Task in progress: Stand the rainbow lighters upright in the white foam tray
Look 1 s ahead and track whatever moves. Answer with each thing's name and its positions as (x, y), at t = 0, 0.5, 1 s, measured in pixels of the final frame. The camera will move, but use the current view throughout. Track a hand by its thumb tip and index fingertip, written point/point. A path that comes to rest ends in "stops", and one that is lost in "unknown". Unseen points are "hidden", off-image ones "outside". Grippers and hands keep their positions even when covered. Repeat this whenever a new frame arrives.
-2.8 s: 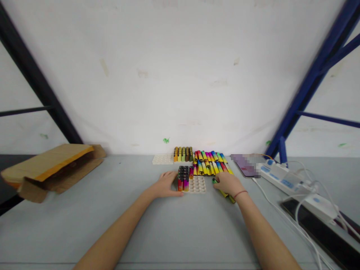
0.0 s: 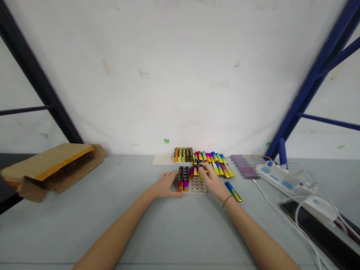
green-yellow rainbow lighter: (203, 170) (193, 176) (191, 177)
right hand: (200, 168)/(198, 167) (195, 174)/(193, 170) (223, 180)/(224, 177)

